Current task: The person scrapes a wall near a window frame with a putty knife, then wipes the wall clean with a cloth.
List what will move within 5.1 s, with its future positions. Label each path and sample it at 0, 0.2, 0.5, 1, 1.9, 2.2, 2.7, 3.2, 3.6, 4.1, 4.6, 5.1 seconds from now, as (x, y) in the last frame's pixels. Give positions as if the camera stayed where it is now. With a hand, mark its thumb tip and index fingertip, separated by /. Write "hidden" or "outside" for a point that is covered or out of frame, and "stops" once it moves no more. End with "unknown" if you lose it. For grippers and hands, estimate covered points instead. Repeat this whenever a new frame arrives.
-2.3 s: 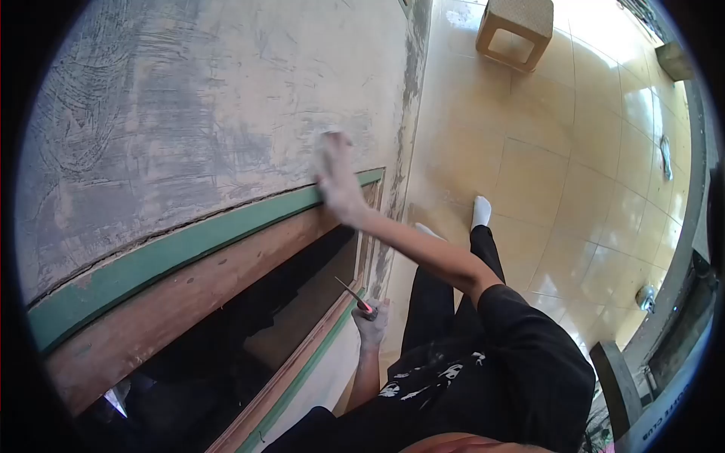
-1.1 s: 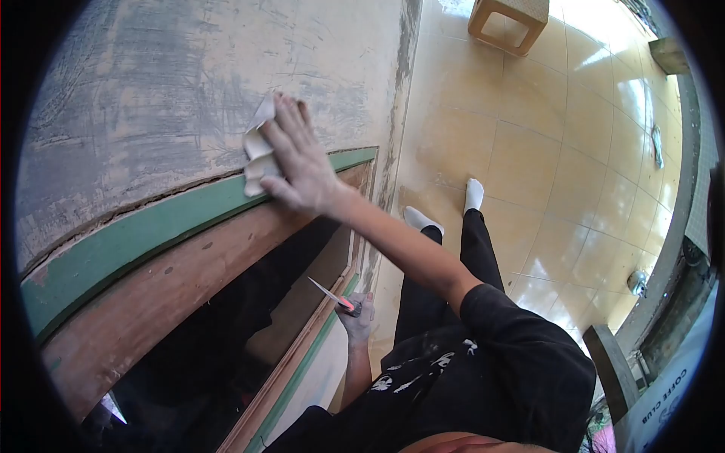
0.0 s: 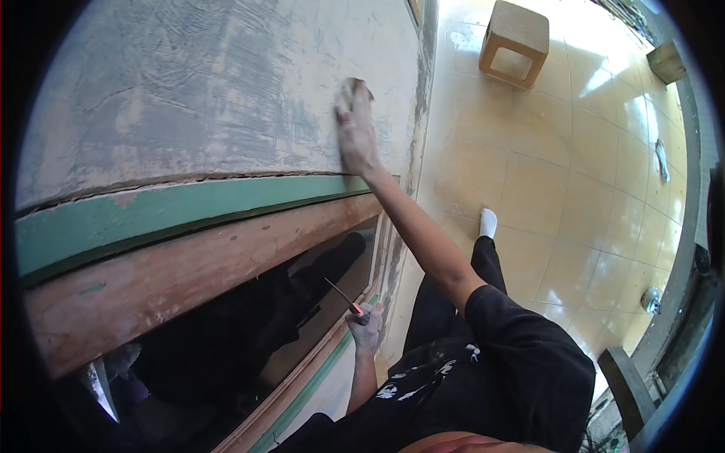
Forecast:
metal putty knife: (348, 301) (356, 298) (364, 267) (428, 241) (471, 164) (450, 119) (406, 94) (389, 79) (393, 127) (370, 137) (370, 140) (352, 135)
folded sanding cloth: (352, 96) (359, 151) (382, 197) (482, 251) (505, 240) (498, 197) (483, 157) (479, 111) (481, 129) (461, 156) hidden hidden
left hand: (377, 304)/(373, 320) (382, 304)/(375, 318) (385, 286)/(379, 303) (489, 275)/(475, 273) (503, 204)/(493, 195) (488, 164)/(480, 166) (464, 127)/(451, 131) (438, 84)/(446, 94) (459, 117)/(462, 124) (435, 135)/(442, 145) (419, 137)/(431, 143) (411, 138)/(417, 146)
right hand: (336, 116)/(360, 82) (355, 168)/(368, 136) (389, 198)/(380, 193) (483, 268)/(479, 233) (511, 146)/(498, 145) (449, 99)/(460, 121) (398, 82)/(403, 103) (379, 66)/(387, 84) (381, 115)/(399, 130) (358, 128)/(376, 143) (351, 135)/(375, 147) (329, 125)/(360, 138)

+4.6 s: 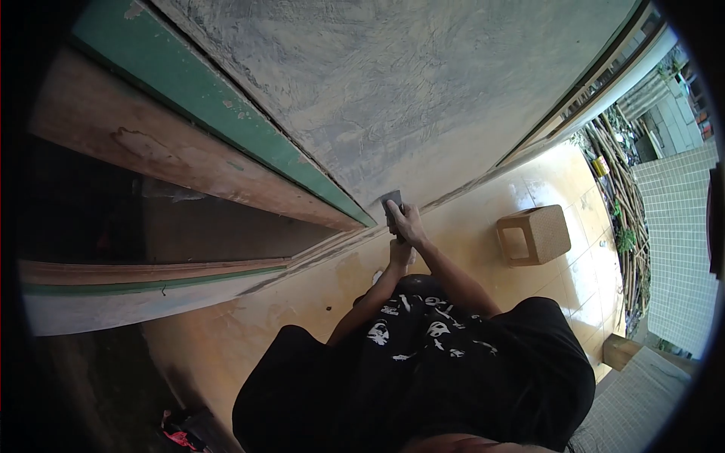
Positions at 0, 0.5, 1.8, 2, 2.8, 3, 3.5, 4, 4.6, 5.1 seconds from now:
metal putty knife: (392, 207) (388, 196) (392, 204) (392, 203) (399, 204) (395, 195) (402, 200) (402, 205) (406, 198) (405, 196)
left hand: (413, 232)/(414, 241) (409, 228)/(407, 233) (415, 233)/(411, 236) (415, 235)/(410, 239) (418, 240)/(416, 238) (415, 219)/(415, 217) (424, 231)/(421, 237) (427, 231)/(421, 246) (428, 228)/(422, 245) (428, 229)/(426, 240)
right hand: (389, 200)/(390, 217) (387, 189)/(391, 210) (390, 195)/(395, 217) (390, 192)/(395, 214) (396, 199)/(400, 217) (392, 189)/(396, 209) (398, 194)/(403, 214) (403, 197)/(399, 210) (402, 193)/(400, 204) (402, 189)/(404, 204)

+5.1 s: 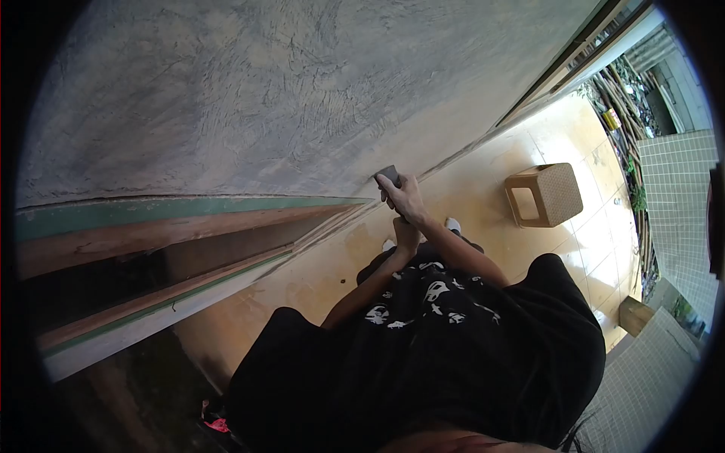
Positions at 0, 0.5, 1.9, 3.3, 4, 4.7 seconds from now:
metal putty knife: (387, 179) (388, 180) (392, 172) (396, 172) (396, 168) (402, 167)
left hand: (418, 209)/(418, 221) (419, 210)/(418, 219) (420, 199)/(422, 206) (426, 199)/(426, 207) (418, 193)/(412, 187) (425, 184)/(424, 184)
right hand: (379, 176)/(384, 191) (379, 175)/(384, 192) (381, 176)/(387, 190) (389, 171)/(395, 185) (387, 166)/(394, 180) (391, 168)/(400, 183)

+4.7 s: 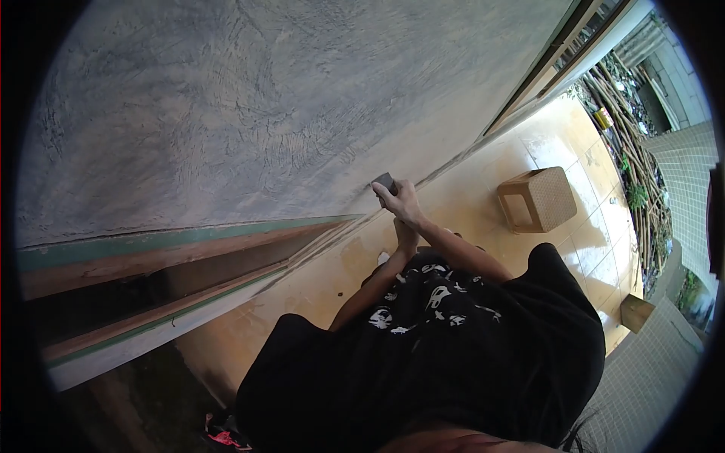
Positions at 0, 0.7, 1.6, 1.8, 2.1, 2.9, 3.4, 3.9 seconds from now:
metal putty knife: (385, 185) (384, 184) (386, 182) (389, 182) (391, 182) (390, 180) (395, 181) (408, 185)
left hand: (410, 199)/(409, 199) (410, 202)/(409, 200) (419, 205)/(419, 206) (416, 203)/(415, 204) (419, 204)/(419, 205) (420, 200)/(417, 200) (428, 205)/(426, 219) (435, 228)/(439, 225)
right hand: (373, 187)/(382, 201) (374, 183)/(382, 197) (374, 180)/(384, 194) (379, 182)/(389, 196) (382, 181)/(393, 196) (380, 181)/(390, 194) (388, 182)/(396, 197) (408, 178)/(407, 193)

